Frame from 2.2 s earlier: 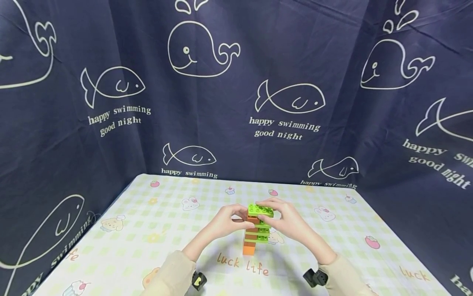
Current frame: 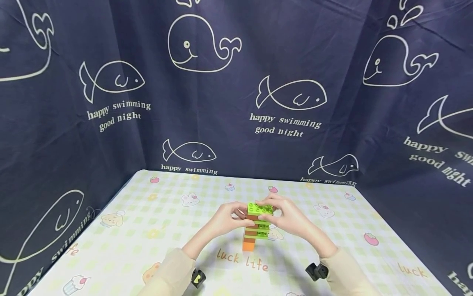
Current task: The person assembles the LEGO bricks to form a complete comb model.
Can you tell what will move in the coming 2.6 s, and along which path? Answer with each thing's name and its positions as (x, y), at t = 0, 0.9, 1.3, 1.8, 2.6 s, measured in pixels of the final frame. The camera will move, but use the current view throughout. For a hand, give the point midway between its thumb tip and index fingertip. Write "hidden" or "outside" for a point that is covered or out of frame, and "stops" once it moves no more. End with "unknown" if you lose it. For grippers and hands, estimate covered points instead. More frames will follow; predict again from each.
right hand: (261, 212) (269, 211) (273, 210) (272, 203) (269, 207)

